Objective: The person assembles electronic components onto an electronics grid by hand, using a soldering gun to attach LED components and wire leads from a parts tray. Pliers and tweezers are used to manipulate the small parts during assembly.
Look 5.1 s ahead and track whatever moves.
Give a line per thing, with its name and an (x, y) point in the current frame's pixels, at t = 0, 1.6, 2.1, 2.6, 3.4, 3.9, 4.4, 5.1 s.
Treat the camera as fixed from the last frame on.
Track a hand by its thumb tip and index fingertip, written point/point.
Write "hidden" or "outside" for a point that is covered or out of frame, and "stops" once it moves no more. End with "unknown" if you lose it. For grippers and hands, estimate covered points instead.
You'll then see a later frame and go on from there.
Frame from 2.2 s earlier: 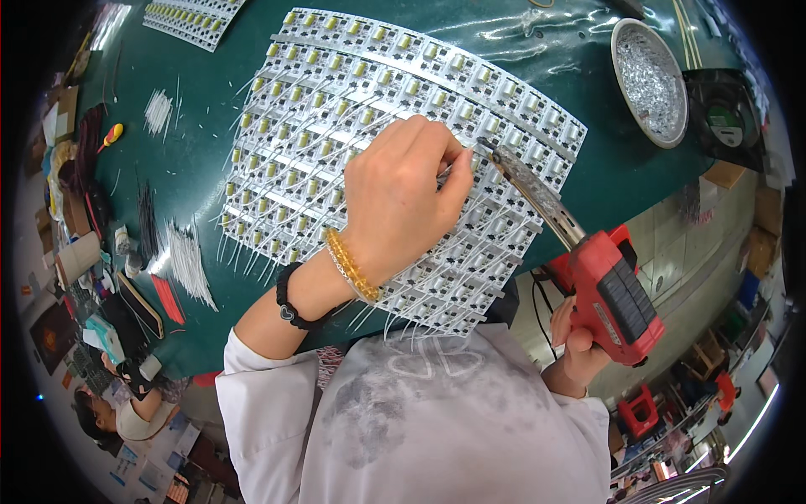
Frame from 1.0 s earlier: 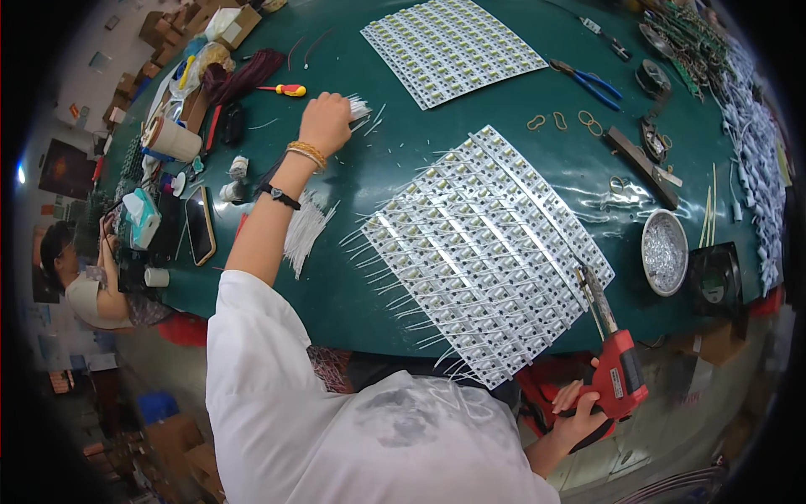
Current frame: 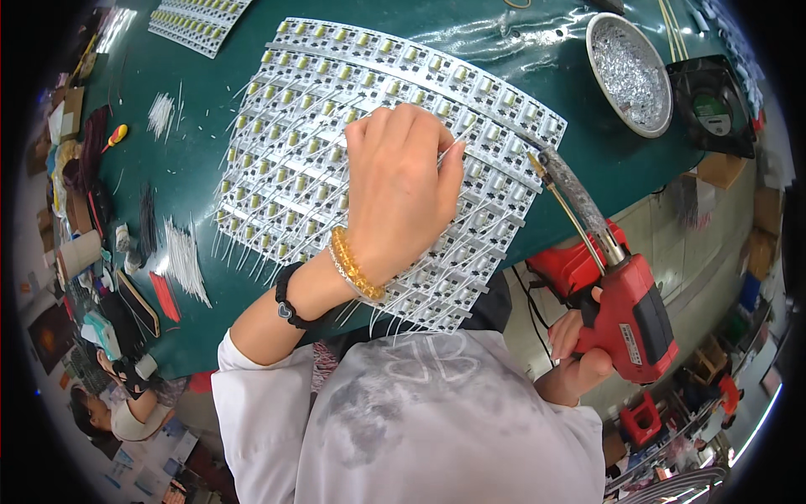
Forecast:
red soldering gun: (628, 290) (627, 278) (607, 276) hidden hidden hidden (625, 277) (611, 276)
few short white wires: (456, 142) (480, 160) (470, 156) (470, 155) (469, 155) (468, 153) (466, 151) (486, 148)
left hand: (454, 149)/(446, 151) (459, 160)/(453, 158) (462, 165)/(447, 171) (461, 165)/(447, 172) (461, 165)/(447, 172) (462, 164)/(447, 171) (453, 156)/(448, 152) (481, 157)/(468, 162)
right hand: (605, 370)/(594, 279) (609, 355)/(594, 275) (594, 353)/(580, 283) unknown

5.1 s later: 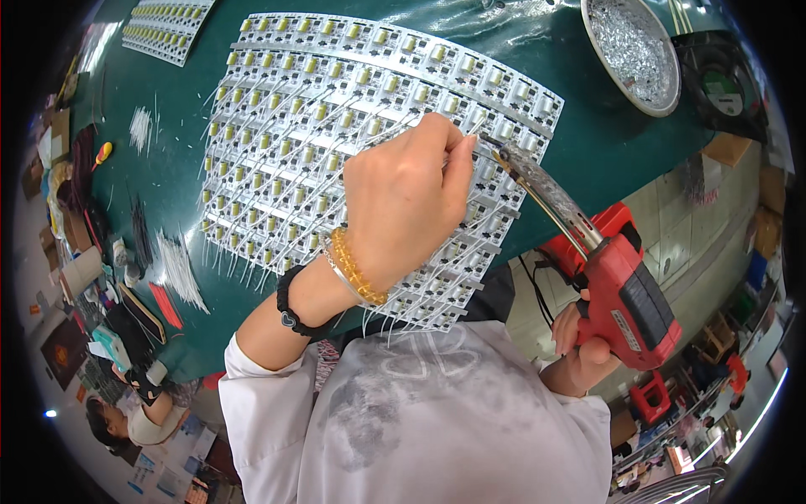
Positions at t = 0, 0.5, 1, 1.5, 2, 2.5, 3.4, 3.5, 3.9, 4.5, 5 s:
red soldering gun: (616, 271) (618, 269) (621, 268) (640, 285) (626, 278) (627, 283) (633, 282) (634, 286) (622, 280) (625, 286) (625, 288)
few short white wires: (472, 134) (466, 133) (469, 131) (484, 153) (482, 156) (485, 156) (492, 156) (488, 154) (486, 153) (486, 152) (477, 157)
left hand: (467, 144)/(453, 150) (464, 142)/(450, 152) (463, 145)/(446, 155) (474, 165)/(460, 168) (472, 165)/(454, 171) unknown

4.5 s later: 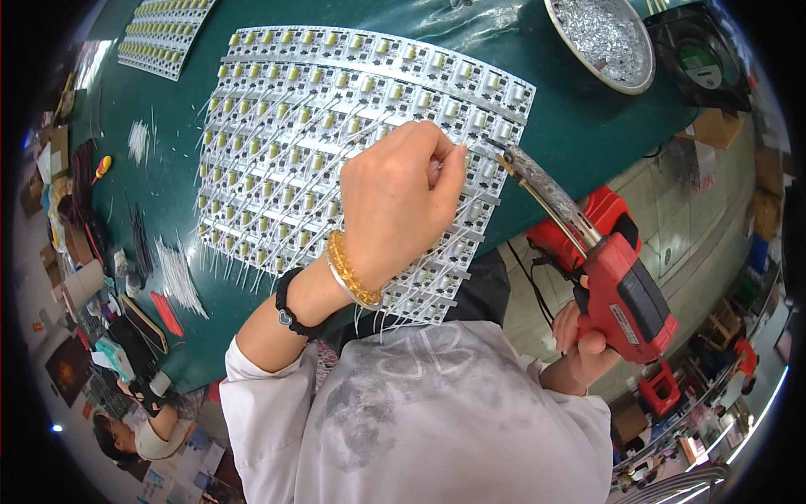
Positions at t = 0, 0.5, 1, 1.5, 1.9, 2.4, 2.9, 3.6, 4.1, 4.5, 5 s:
red soldering gun: (615, 267) (616, 270) (601, 261) (618, 271) (621, 274) (607, 269) (633, 263) (631, 224) (618, 216) (619, 223) (621, 232)
few short white wires: (463, 144) (455, 149) (458, 148) (452, 156) (487, 151) (484, 153) hidden hidden hidden hidden hidden
single short white wire: hidden hidden hidden hidden hidden hidden hidden (160, 117) (152, 121) (179, 141) (238, 117)
left hand: (455, 153)/(443, 160) (447, 160)/(431, 161) (449, 157)/(434, 162) (434, 160)/(421, 161) (477, 159)/(463, 164) (476, 159)/(463, 169) (476, 153)/(464, 159) (167, 139)/(163, 137) (157, 133)/(148, 117) (174, 144)/(175, 145) (240, 131)/(234, 137)
right hand: (599, 350)/(591, 271) (598, 351)/(591, 273) (587, 336)/(581, 275) (600, 350)/(593, 273) (605, 358)/(596, 278) (589, 346)/(584, 285) (615, 348)/(602, 262) (619, 289)/(609, 226) (611, 273)/(607, 229) unknown

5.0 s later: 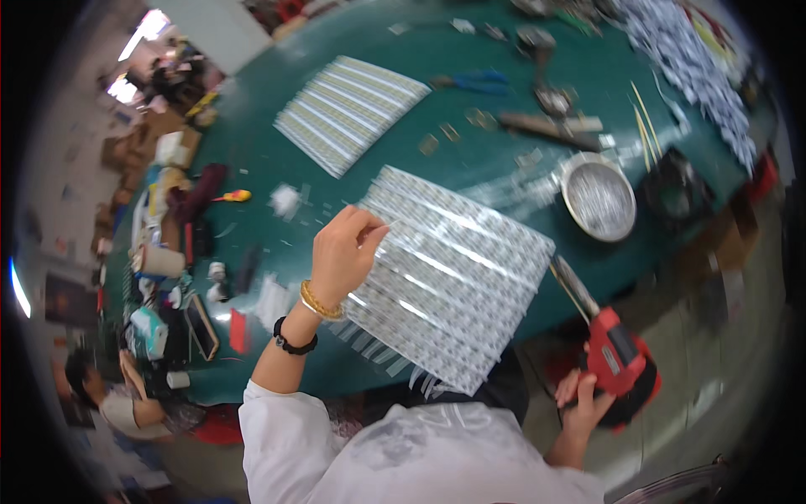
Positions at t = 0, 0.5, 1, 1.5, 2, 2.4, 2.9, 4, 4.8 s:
red soldering gun: (608, 334) (605, 371) (598, 368) (599, 373) (599, 371) (604, 365) (644, 322) (628, 317) (650, 290)
single short white wire: (387, 226) (525, 288) (524, 286) (523, 286) (523, 286) (527, 284) hidden hidden hidden
left hand: (384, 235)/(379, 236) (518, 293)/(514, 292) (515, 291)/(511, 290) (515, 291)/(511, 290) (516, 289)/(511, 290) (519, 288)/(513, 288) (628, 381)/(606, 430) (565, 450)/(574, 489) (284, 203)/(282, 199)
right hand: (593, 375)/(589, 352) (591, 418)/(585, 386) (580, 414)/(582, 379) (579, 418)/(584, 380) (573, 415)/(583, 382) (586, 410)/(589, 373) (569, 319)/(550, 304) (520, 284)/(519, 270) (609, 323)/(630, 294)

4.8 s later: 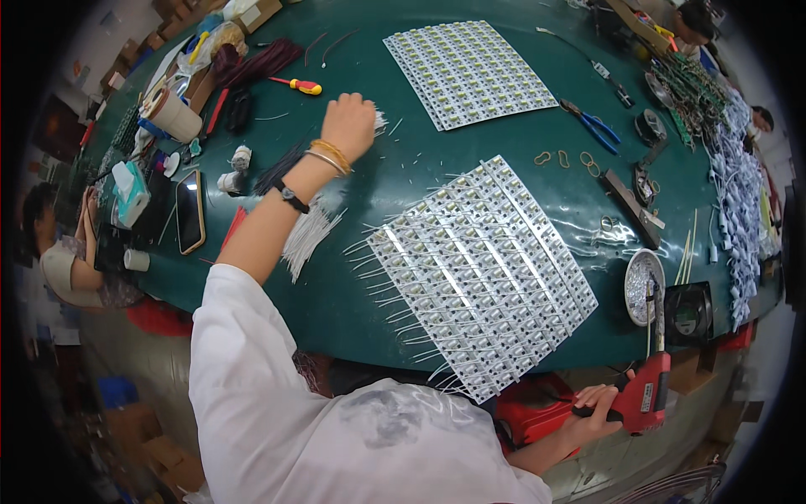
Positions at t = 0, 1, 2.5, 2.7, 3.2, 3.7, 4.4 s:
red soldering gun: (651, 375) (640, 372) (646, 242) (610, 216) (650, 292) (638, 326) (641, 325)
bunch of short white wires: hidden (395, 117) (482, 152) (487, 154) (476, 151) (471, 144) (468, 143)
left hand: (367, 123)/(366, 117) (376, 134)/(380, 130) (481, 155)/(472, 159) (484, 159)/(476, 159) (474, 154)/(469, 156) (471, 146)/(469, 151) (467, 145)/(464, 151)
right hand: (614, 386)/(633, 371) (605, 386)/(622, 368) (620, 287)/(629, 266) (591, 252)/(599, 241) (638, 324)/(621, 296) (621, 349)/(611, 327) (622, 347)/(612, 326)

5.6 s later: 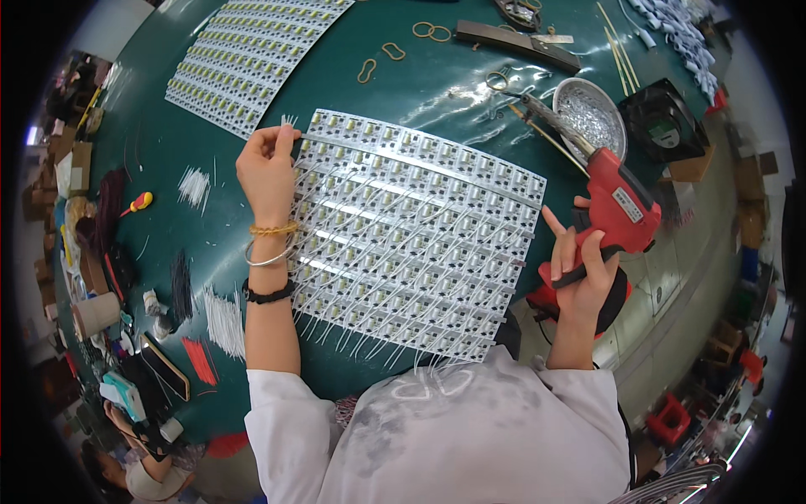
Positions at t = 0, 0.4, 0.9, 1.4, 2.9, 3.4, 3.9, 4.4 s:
red soldering gun: (612, 185) (619, 191) (541, 123) (437, 123) (449, 128) (442, 136) (441, 149) (454, 137)
LED circuit panel with white wire leads: (411, 236) (410, 235) (386, 234) stops
bunch of short white wires: (288, 122) (284, 122) (306, 125) (312, 127) (306, 123) (316, 130) stops
left hand: (288, 125)/(292, 132) (283, 124)/(286, 132) (306, 130)/(301, 140) (311, 134)/(308, 145) (303, 129)/(302, 138) (315, 133)/(309, 142) stops
right hand: (601, 228)/(580, 199) (604, 231)/(584, 201) (511, 210)/(525, 162) (441, 175)/(448, 184) (448, 194)/(452, 177) (441, 190)/(448, 171) (439, 204)/(452, 191) (446, 202)/(456, 172)

